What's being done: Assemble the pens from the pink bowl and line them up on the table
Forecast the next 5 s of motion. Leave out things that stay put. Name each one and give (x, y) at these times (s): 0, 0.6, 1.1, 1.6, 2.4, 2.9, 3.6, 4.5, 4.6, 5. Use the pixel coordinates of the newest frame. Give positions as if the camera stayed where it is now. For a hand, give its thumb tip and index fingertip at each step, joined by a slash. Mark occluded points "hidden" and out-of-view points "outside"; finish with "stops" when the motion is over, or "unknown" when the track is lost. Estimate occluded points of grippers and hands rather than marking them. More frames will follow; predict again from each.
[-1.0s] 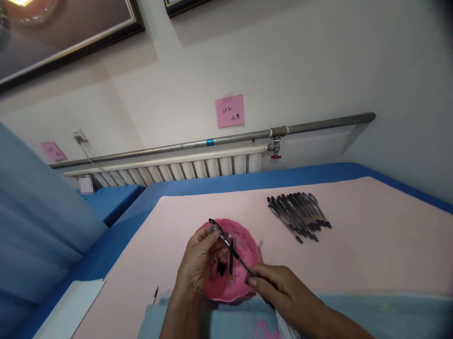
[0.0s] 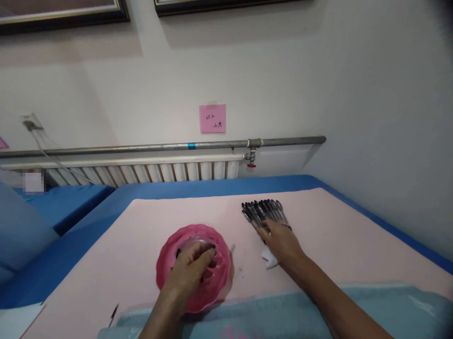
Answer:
black gel pen: (257, 225) (248, 229) stops
white tissue: (270, 258) (266, 276) (260, 301) (261, 302) (261, 303) (260, 314) (246, 322) stops
black ink refill: (203, 264) (203, 264) (203, 264) (201, 255) (199, 250) (201, 240) (182, 228) stops
left hand: (216, 248)/(217, 253) (189, 237)/(188, 243) (202, 264)/(202, 265) (203, 262)/(203, 259) (193, 256)/(195, 256) (203, 245)/(197, 249) (190, 230)/(186, 232) stops
right hand: (260, 226)/(261, 230) (252, 237)/(250, 241) (240, 260)/(239, 268) (240, 261)/(239, 270) (240, 258)/(239, 267) (234, 258)/(231, 267) (224, 281)/(218, 287) (225, 287)/(218, 292) stops

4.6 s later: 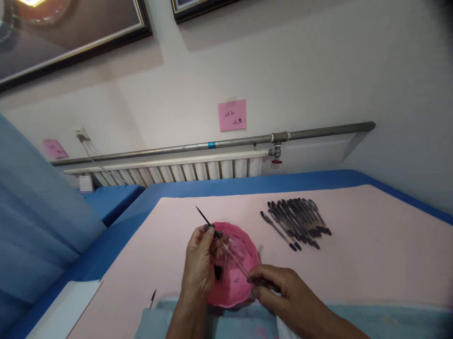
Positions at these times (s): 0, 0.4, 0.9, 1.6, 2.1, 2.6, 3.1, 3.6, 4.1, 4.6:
white tissue: (285, 330) (284, 329) (290, 326) (290, 323) (290, 323) (290, 324) (307, 317) (302, 321) (301, 310) (299, 311)
clear pen barrel: (240, 264) (240, 263) (256, 261) (266, 248) (264, 248) (264, 248) (277, 244) (276, 247) (280, 244) (280, 245)
black ink refill: (210, 225) (211, 227) (248, 226) (267, 245) (265, 245) (264, 245) (281, 242) (280, 244) (284, 243) (283, 243)
left hand: (218, 226)/(211, 229) (218, 226)/(212, 230) (213, 229)/(212, 230) (207, 259)/(213, 259) (211, 266)/(218, 264) (213, 266)/(219, 262) (257, 267)/(253, 266) (257, 269)/(255, 269) (262, 260)/(254, 263) (257, 250)/(258, 269)
right hand: (257, 289)/(248, 293) (255, 289)/(251, 294) (254, 273)/(255, 273) (261, 260)/(263, 266) (260, 262)/(265, 269) (260, 264)/(265, 269) (267, 250)/(269, 249) (265, 255)/(265, 253) (266, 250)/(271, 252) (267, 249)/(271, 251)

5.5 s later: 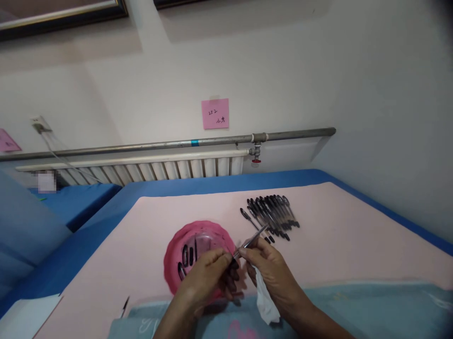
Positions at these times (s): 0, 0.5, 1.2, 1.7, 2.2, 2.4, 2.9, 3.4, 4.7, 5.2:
white tissue: (266, 301) (267, 296) (261, 320) (255, 324) (252, 326) (252, 326) (252, 326) (255, 320) (258, 312) (256, 329)
clear pen barrel: (251, 241) (250, 240) (232, 260) (220, 270) (221, 270) (221, 270) (224, 268) (227, 267) (234, 254) (228, 267)
black ink refill: (253, 238) (251, 237) (228, 251) (217, 266) (218, 265) (218, 265) (221, 264) hidden hidden hidden
small black pen end plug: (233, 260) (241, 262) (246, 295) hidden hidden hidden hidden (242, 295) (246, 280) (244, 294)
black pen grip tip: hidden hidden (199, 240) (197, 234) (201, 237) (201, 238) (205, 241) (211, 245) (222, 231) (213, 241)
left hand: (236, 250)/(237, 267) (192, 247)/(195, 250) (205, 245)/(203, 244) (201, 234)/(198, 234) (204, 232)/(204, 236) (204, 231)/(205, 236) (206, 232)/(206, 239) (218, 238)/(218, 246) (192, 269)/(192, 266) (176, 232)/(174, 231)
right hand: (239, 247)/(243, 247) (243, 244)/(248, 249) (232, 267)/(232, 274) (225, 284)/(222, 294) (224, 282)/(221, 288) (224, 281)/(220, 286) (225, 276)/(221, 282) (226, 270)/(224, 277) (233, 256)/(233, 262) (226, 270)/(225, 272)

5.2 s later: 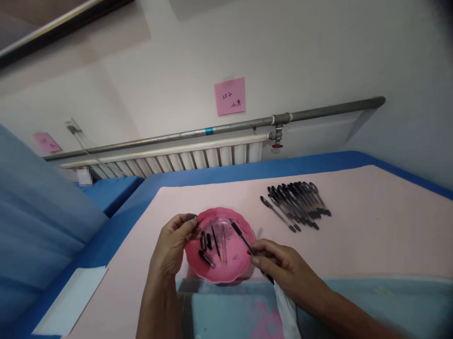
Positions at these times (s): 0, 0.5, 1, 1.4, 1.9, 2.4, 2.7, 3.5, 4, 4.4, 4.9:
white tissue: (287, 314) (286, 318) (286, 318) (285, 317) (289, 314) (284, 314) (284, 314) (284, 314) (283, 313) (286, 312) (299, 309)
clear pen barrel: (253, 252) (249, 258) (249, 257) (250, 257) (250, 256) (249, 255) (249, 255) (249, 255) (248, 256) (250, 255) (257, 243)
black pen grip tip: (236, 228) (230, 232) (231, 234) (233, 233) (234, 231) (235, 233) (235, 233) (235, 232) (234, 233) (235, 232) (243, 217)
clear and black pen cap: (194, 220) (219, 223) (219, 221) (224, 222) (228, 219) (231, 223) (233, 228) (234, 228) (233, 227) (232, 225) (193, 223)
left hand: (198, 218)/(196, 218) (225, 223)/(222, 221) (225, 220)/(221, 220) (229, 221)/(226, 221) (230, 219)/(229, 218) (230, 218)/(231, 221) (231, 217)/(232, 223) (230, 218)/(231, 222) (234, 221)/(232, 223) (233, 222)/(231, 223) (199, 218)/(199, 218)
right hand: (251, 255)/(249, 257) (250, 262)/(245, 265) (249, 262)/(245, 265) (249, 262)/(246, 264) (250, 259)/(248, 266) (249, 259)/(246, 266) (248, 259)/(247, 266) (250, 258)/(248, 265) (249, 259)/(248, 268) (250, 258)/(250, 267) (258, 244)/(255, 251)

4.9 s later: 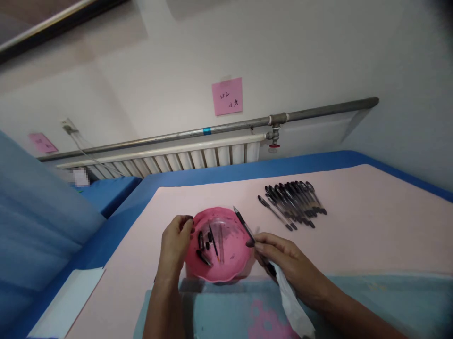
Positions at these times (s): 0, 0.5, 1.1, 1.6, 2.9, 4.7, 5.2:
white tissue: (294, 306) (291, 308) (283, 318) (284, 314) (296, 242) (288, 291) (293, 276)
clear pen barrel: (253, 242) (251, 245) (243, 258) (243, 256) (285, 212) stops
black pen grip tip: (239, 217) (236, 220) (226, 238) (226, 238) hidden hidden hidden
clear and black pen cap: (203, 258) (205, 242) (208, 219) (209, 218) hidden hidden hidden
black ink refill: (214, 242) (214, 242) hidden hidden hidden (257, 228) (274, 222)
left hand: (196, 218)/(196, 218) (209, 234)/(203, 234) (214, 219)/(208, 219) (214, 218)/(211, 219) (225, 224)/(224, 222) (229, 229)/(229, 232) (223, 233)/(225, 233)
right hand: (254, 243)/(252, 250) (252, 246)/(251, 254) (245, 263)/(243, 269) (245, 263)/(244, 271) (284, 212)/(283, 215) (256, 243)/(262, 250) (268, 230)/(268, 235)

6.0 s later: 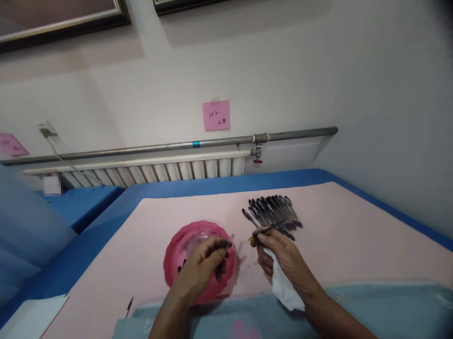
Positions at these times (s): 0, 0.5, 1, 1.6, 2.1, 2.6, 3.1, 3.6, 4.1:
white tissue: (285, 286) (287, 288) (278, 299) (266, 326) (267, 309) (268, 312) (279, 300) (278, 304) (277, 315)
black ink refill: (263, 231) (265, 230) (238, 229) (235, 250) (243, 243) (244, 243) (257, 240) stops
clear pen barrel: (224, 245) (230, 250) (224, 253) (235, 262) (243, 248) (243, 248) (253, 243) stops
small black pen end plug: hidden hidden hidden hidden hidden hidden (224, 252) (230, 258) (232, 264)
left hand: (224, 248)/(230, 246) (230, 256)/(237, 254) (229, 249)/(233, 248) (237, 256)/(234, 250) (184, 236)/(185, 240) (197, 260)/(188, 262) (226, 255)/(228, 248) (231, 260)/(231, 253) (236, 267)/(233, 258)
right hand: (256, 234)/(257, 235) (257, 234)/(258, 237) (249, 240)/(243, 238) (231, 270)/(230, 274) (239, 256)/(244, 264) (238, 258)/(241, 264) (247, 245)/(247, 244) (248, 245)/(249, 244) (248, 250)/(246, 249)

